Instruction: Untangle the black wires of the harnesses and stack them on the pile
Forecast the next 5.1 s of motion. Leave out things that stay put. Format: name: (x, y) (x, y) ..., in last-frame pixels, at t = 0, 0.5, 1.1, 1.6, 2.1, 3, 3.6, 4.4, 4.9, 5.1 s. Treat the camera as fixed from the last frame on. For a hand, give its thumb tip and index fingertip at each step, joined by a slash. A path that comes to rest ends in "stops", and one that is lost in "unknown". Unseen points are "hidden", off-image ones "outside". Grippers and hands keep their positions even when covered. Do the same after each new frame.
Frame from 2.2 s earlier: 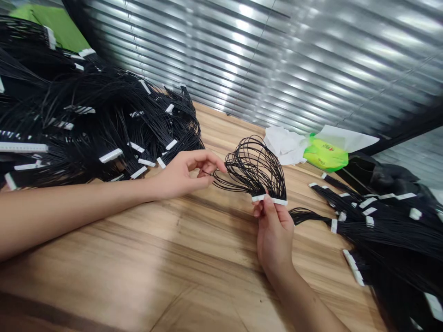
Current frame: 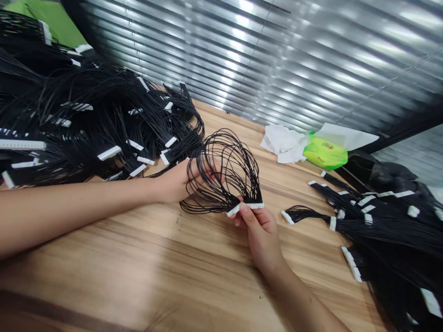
black wire harness with white connectors: (224, 172) (218, 179) (216, 183) (216, 182) (216, 182) (216, 182) (240, 168) (237, 171) (232, 169) (210, 162)
right hand: (241, 203)/(233, 205) (237, 207)/(229, 211) (237, 207)/(228, 210) (238, 207)/(229, 208) (237, 208)/(229, 208) (238, 207)/(230, 209) (254, 197)/(250, 197) (246, 198)/(241, 203) (241, 201)/(231, 207) (234, 208)/(223, 220)

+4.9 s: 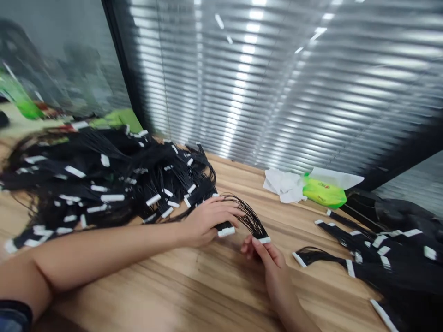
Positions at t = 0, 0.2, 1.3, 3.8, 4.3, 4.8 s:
black wire harness with white connectors: (242, 210) (226, 205) (212, 186) hidden hidden hidden
black wire harness with white connectors: hidden hidden hidden outside outside (292, 164)
left hand: (231, 225)/(240, 225) (194, 152)/(195, 157) (58, 103)/(38, 92) outside unknown
right hand: (252, 238)/(245, 245) (247, 244)/(239, 258) (218, 275)/(214, 283) unknown

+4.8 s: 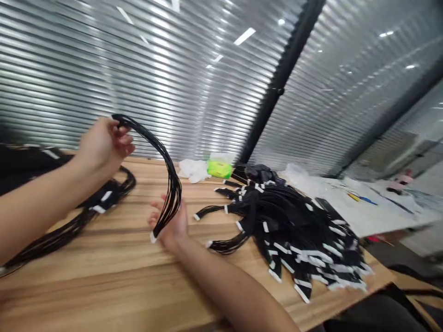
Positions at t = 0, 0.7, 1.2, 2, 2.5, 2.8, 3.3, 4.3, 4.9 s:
black wire harness with white connectors: (161, 152) (142, 193) (158, 204) (140, 199) (147, 202) (142, 196) (165, 210) (130, 225) (125, 211)
left hand: (125, 126)/(118, 127) (93, 197)/(95, 197) (132, 219)/(139, 222) (140, 223)/(145, 232) (143, 225)/(152, 221) (131, 217)/(142, 198) (138, 222)/(148, 208) (137, 230)/(152, 237) (136, 226)/(153, 214)

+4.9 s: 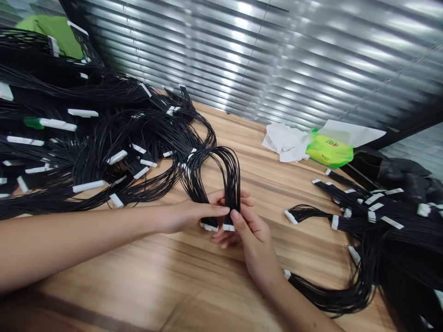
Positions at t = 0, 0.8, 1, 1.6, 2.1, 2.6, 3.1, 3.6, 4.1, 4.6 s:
black wire harness with white connectors: (216, 177) (209, 177) (210, 178) (233, 173) (245, 172) (238, 177) (238, 176) (259, 171) (258, 168) (253, 171)
left hand: (235, 209)/(249, 195) (231, 189)/(233, 191) (236, 197)/(238, 196) (233, 196)/(245, 199) (226, 198)/(229, 199) (223, 198)/(228, 204) (226, 198)/(225, 200) (224, 191)/(208, 199) (226, 198)/(229, 201) (227, 198)/(229, 181)
right hand: (231, 211)/(220, 206) (219, 219)/(214, 222) (219, 220)/(215, 229) (237, 209)/(230, 220) (248, 205)/(240, 208) (244, 208)/(237, 213) (243, 208)/(236, 213) (260, 201)/(253, 206) (256, 206)/(251, 215) (254, 206)/(248, 212)

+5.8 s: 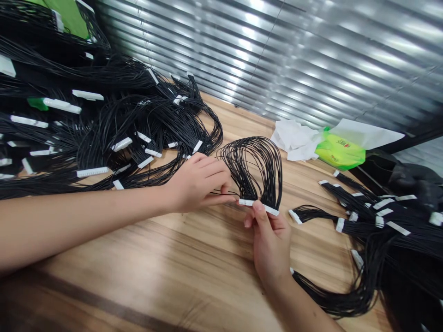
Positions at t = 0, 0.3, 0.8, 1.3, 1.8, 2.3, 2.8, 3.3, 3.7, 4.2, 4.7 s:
black wire harness with white connectors: (255, 170) (261, 168) (259, 166) (254, 170) (251, 174) (251, 173) (265, 169) (259, 169) (255, 170) (252, 172) (259, 167)
left hand: (236, 197)/(222, 191) (225, 235)/(210, 222) (231, 188)/(233, 187) (228, 191)/(241, 196) (230, 188)/(239, 194) (232, 195)/(228, 193) (220, 248)/(211, 242) (226, 187)/(240, 188) (228, 191)/(244, 193) (236, 194)/(230, 191) (230, 199)/(227, 197)
right hand: (256, 203)/(248, 208) (262, 201)/(255, 211) (258, 203)/(252, 212) (256, 203)/(248, 208) (256, 202)/(248, 209) (252, 205)/(247, 221) (265, 200)/(258, 212) (261, 203)/(252, 213) (258, 202)/(251, 210) (253, 204)/(247, 217) (259, 204)/(254, 216)

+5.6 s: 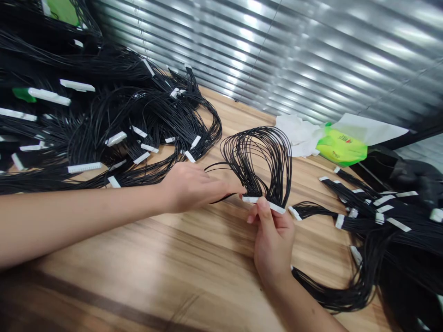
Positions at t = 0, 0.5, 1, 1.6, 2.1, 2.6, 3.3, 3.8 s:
left hand: (225, 187)/(240, 187) (234, 189)/(228, 185) (229, 195)/(238, 185) (229, 191)/(241, 187) (231, 188)/(236, 185) (233, 194)/(223, 190) (228, 190)/(233, 187) (229, 191)/(242, 187)

